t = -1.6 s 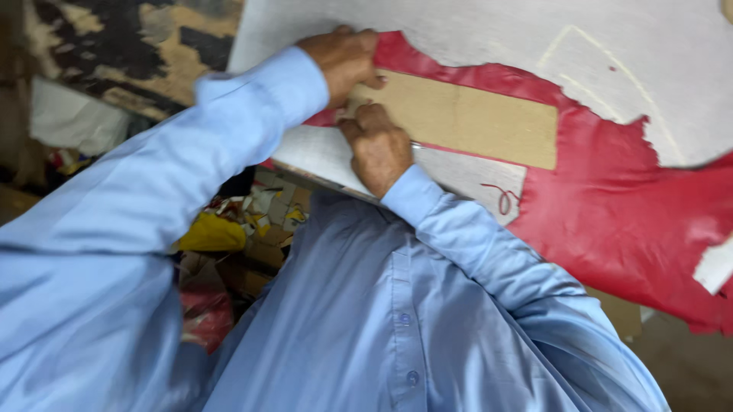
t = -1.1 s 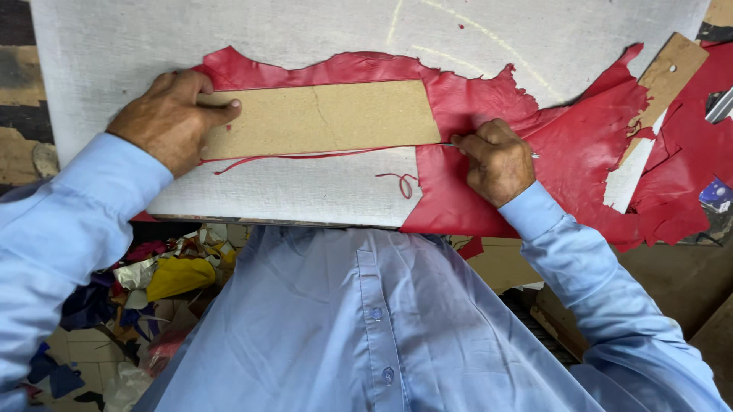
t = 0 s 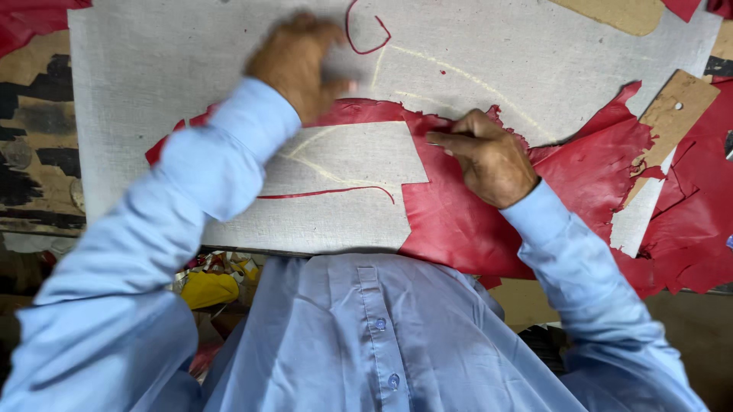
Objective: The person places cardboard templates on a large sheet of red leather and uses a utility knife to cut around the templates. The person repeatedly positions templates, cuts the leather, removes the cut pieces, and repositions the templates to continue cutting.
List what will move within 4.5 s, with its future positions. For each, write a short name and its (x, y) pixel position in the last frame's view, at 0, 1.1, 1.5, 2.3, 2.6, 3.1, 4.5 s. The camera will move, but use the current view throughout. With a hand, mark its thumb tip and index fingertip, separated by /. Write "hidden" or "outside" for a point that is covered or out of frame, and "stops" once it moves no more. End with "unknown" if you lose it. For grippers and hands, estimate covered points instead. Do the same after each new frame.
large red leather sheet: (515, 200) (460, 203) (497, 198) (511, 212) (513, 224) (455, 217) (429, 161)
teal utility knife: hidden (360, 190) (391, 266) (567, 209) (597, 261) (548, 187) (601, 242)
ragged red leather offcut: (326, 112) (179, 338) hidden hidden hidden hidden hidden
left hand: (356, 101)/(345, 60) (157, 319)/(150, 319) (7, 68)/outside (425, 221)/(416, 183) (420, 222)/(406, 191) (390, 276)/(391, 263) (283, 238)/(229, 198)
right hand: (455, 151)/(436, 138) (457, 157)/(466, 145) (484, 157)/(493, 146) (499, 162)/(512, 144) (518, 164)/(522, 169) (505, 99)/(532, 88) (554, 193)/(585, 189)

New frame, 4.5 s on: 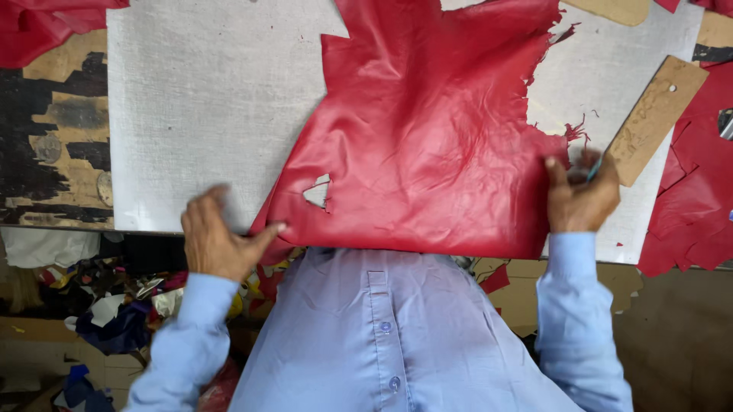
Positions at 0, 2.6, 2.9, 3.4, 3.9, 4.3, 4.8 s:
large red leather sheet: (424, 137) (417, 131) (417, 124) (418, 128) (420, 124) (413, 126) (427, 119)
teal utility knife: (593, 169) (662, 4) stops
right hand: (551, 158)/(582, 151) (547, 15)/(546, 14) outside outside (367, 203)/(378, 124) (454, 80)/(522, 28) (255, 205)/(241, 154)

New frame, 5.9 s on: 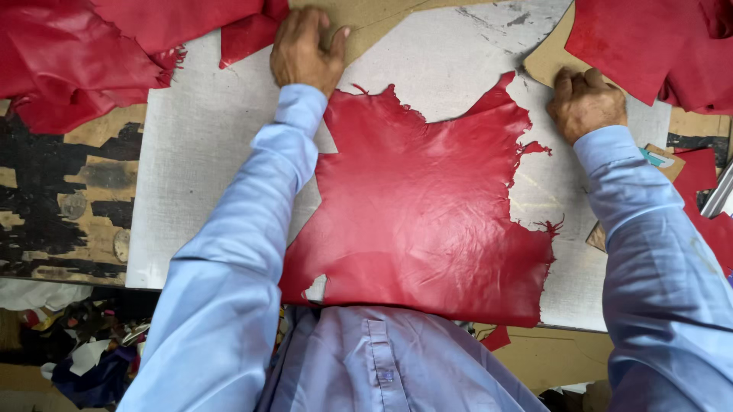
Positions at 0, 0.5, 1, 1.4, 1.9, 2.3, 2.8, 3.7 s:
teal utility knife: (653, 158) (653, 158) (653, 158) (653, 158) (653, 158) (653, 158) (653, 158) (562, 152)
long cardboard template with slanted end: hidden hidden (336, 76) (413, 214) (415, 209) (399, 199) (417, 207) (383, 214)
right hand: (562, 94)/(570, 77) (578, 96)/(586, 74) (585, 102)/(588, 91) (478, 217)/(490, 182) (469, 214)/(487, 173) (479, 200)/(481, 180) (487, 205)/(496, 190) (571, 169)/(572, 152)

